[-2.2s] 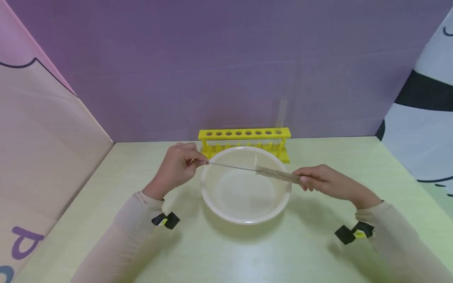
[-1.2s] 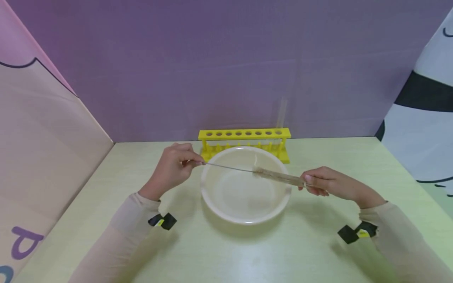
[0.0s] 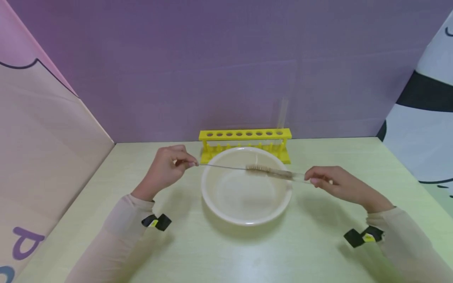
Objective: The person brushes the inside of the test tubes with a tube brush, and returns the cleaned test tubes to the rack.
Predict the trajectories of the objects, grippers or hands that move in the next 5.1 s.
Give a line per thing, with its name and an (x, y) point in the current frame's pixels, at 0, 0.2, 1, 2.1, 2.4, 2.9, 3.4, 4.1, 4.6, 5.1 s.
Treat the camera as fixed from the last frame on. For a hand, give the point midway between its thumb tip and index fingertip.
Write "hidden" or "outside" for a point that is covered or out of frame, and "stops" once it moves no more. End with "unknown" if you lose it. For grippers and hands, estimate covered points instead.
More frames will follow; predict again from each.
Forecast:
wire-handled tube brush: (245, 169) (245, 168) (239, 165) (233, 163) (232, 163) (228, 163) (220, 154) (216, 155) stops
clear glass test tube: (295, 177) (295, 176) (293, 170) (294, 169) (295, 169) (294, 170) (297, 163) (293, 162) stops
left hand: (197, 163) (196, 163) (192, 162) (185, 163) (184, 164) (180, 163) (172, 158) (168, 158) stops
right hand: (308, 182) (308, 178) (307, 173) (307, 172) (309, 171) (312, 172) (310, 167) (305, 167) stops

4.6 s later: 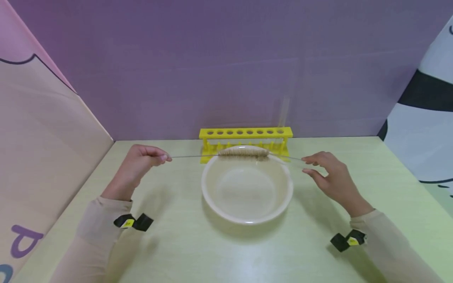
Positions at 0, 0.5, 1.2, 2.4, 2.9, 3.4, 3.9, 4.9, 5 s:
left hand: (170, 159) (169, 159) (171, 156) (169, 154) (171, 154) (170, 154) (171, 154) (174, 144) (175, 144)

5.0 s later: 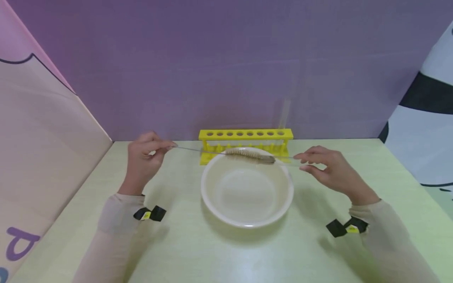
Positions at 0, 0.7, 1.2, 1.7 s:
wire-handled tube brush: (224, 153) (228, 157) (232, 161) (236, 164)
clear glass test tube: (287, 161) (280, 164) (278, 167) (275, 169)
left hand: (174, 145) (177, 147) (180, 149) (184, 151)
right hand: (299, 164) (292, 169) (288, 171) (286, 172)

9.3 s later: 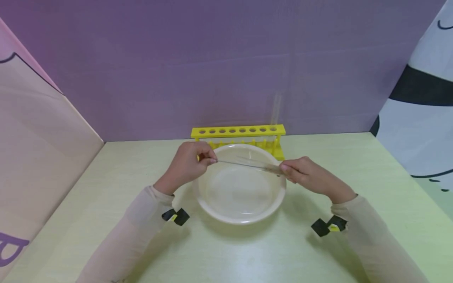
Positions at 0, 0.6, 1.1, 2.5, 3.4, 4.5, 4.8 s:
wire-handled tube brush: (261, 167) (258, 167) (254, 166) (246, 164) (246, 162) (244, 161) (240, 159)
left hand: (216, 161) (212, 162) (208, 161) (198, 163) (199, 159) (197, 158) (194, 159)

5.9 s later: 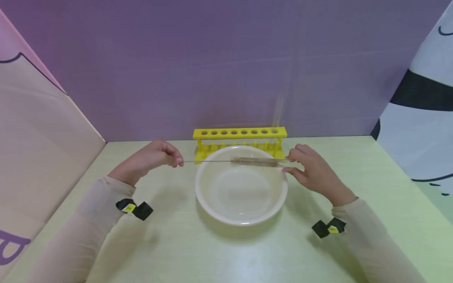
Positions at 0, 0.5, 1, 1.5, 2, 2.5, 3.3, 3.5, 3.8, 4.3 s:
wire-handled tube brush: (230, 161) (224, 161) (221, 162) (217, 163) (214, 164) (212, 163) (204, 157) stops
clear glass test tube: (268, 162) (268, 163) (269, 164) (270, 165) (273, 168) (278, 167) (284, 159) stops
left hand: (183, 162) (178, 164) (173, 166) (168, 167) (165, 168) (164, 167) (156, 164) stops
right hand: (288, 167) (288, 169) (289, 170) (290, 171) (295, 172) (299, 170) (307, 166) (304, 166) (300, 166) (301, 163)

